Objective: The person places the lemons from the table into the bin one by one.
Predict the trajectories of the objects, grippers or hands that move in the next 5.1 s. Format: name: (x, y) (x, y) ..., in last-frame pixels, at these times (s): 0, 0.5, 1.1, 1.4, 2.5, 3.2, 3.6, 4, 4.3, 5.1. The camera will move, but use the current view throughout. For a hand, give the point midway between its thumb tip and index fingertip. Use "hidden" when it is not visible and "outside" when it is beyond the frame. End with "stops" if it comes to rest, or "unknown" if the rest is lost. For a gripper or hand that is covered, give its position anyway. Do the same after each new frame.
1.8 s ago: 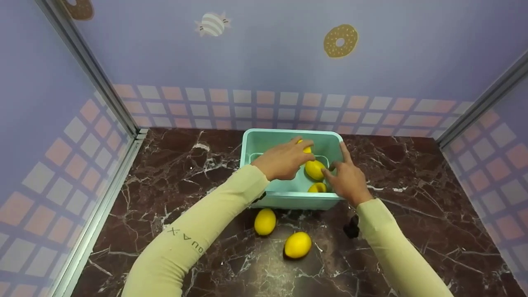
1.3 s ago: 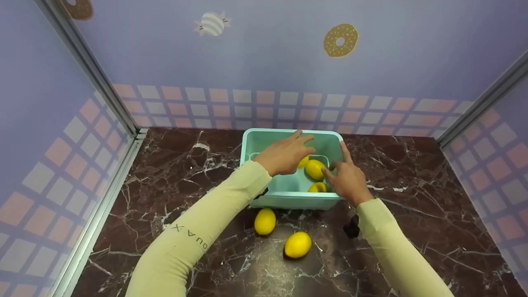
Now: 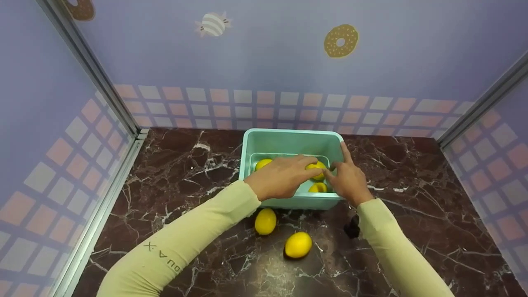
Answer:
left hand: (308, 174) (304, 186) (298, 200) (296, 207) (278, 220) (272, 220) (270, 221) (270, 223) (267, 223) (267, 230)

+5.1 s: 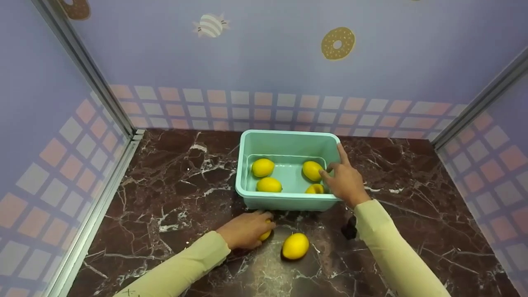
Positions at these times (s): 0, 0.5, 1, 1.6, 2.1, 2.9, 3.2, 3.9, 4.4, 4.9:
yellow lemon: (262, 229) (263, 229) (267, 227) (275, 228) (282, 229) (289, 227) (291, 225) (294, 220) (296, 214) (298, 207)
left hand: (264, 232) (264, 232) (269, 229) (277, 231) (283, 231) (289, 229) (290, 227) (294, 223) (294, 217) (297, 210)

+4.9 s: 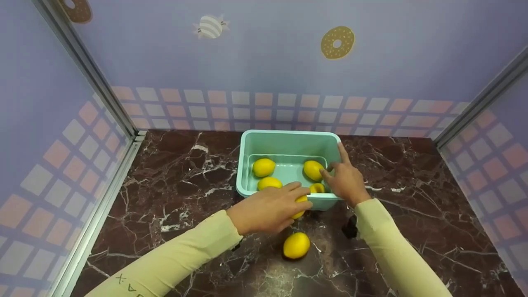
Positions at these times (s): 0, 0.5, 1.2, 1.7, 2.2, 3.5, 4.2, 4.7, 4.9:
yellow lemon: (298, 206) (301, 198) (299, 188) (300, 178) (302, 171) (306, 158) (284, 172) (299, 181) (299, 181)
left hand: (297, 210) (300, 202) (301, 190) (300, 181) (302, 174) (306, 163) (297, 157) (299, 161) (303, 166)

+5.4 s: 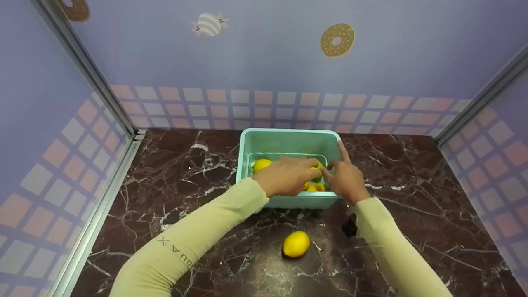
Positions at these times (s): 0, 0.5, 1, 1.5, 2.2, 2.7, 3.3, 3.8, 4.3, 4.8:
left hand: (310, 175) (308, 193) (308, 213) (307, 239) (305, 250) (301, 257) (297, 254) (300, 248) (298, 246) (305, 243)

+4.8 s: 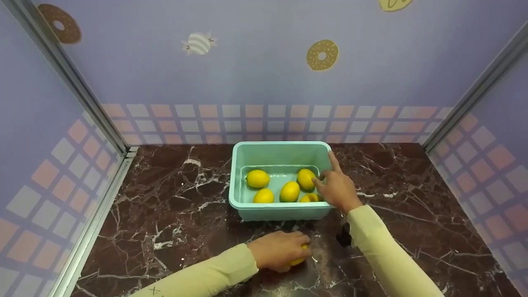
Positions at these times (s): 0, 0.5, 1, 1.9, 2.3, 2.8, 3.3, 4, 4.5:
yellow lemon: (297, 254) (300, 250) (300, 247) (303, 243) (302, 239) (303, 233) (302, 225) (303, 214) (304, 206)
left hand: (301, 255) (304, 250) (302, 248) (305, 245) (303, 242) (301, 234) (299, 226) (303, 215) (302, 208)

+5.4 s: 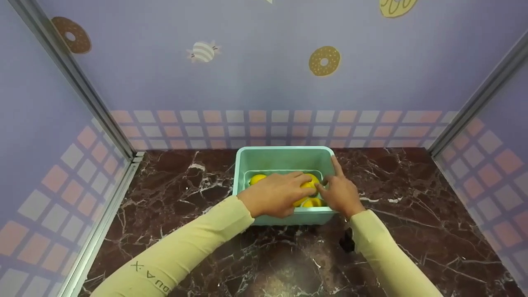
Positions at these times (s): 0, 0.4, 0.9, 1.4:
yellow lemon: (304, 192) (298, 185) (294, 172) (295, 170)
left hand: (300, 195) (297, 188) (295, 173) (295, 172)

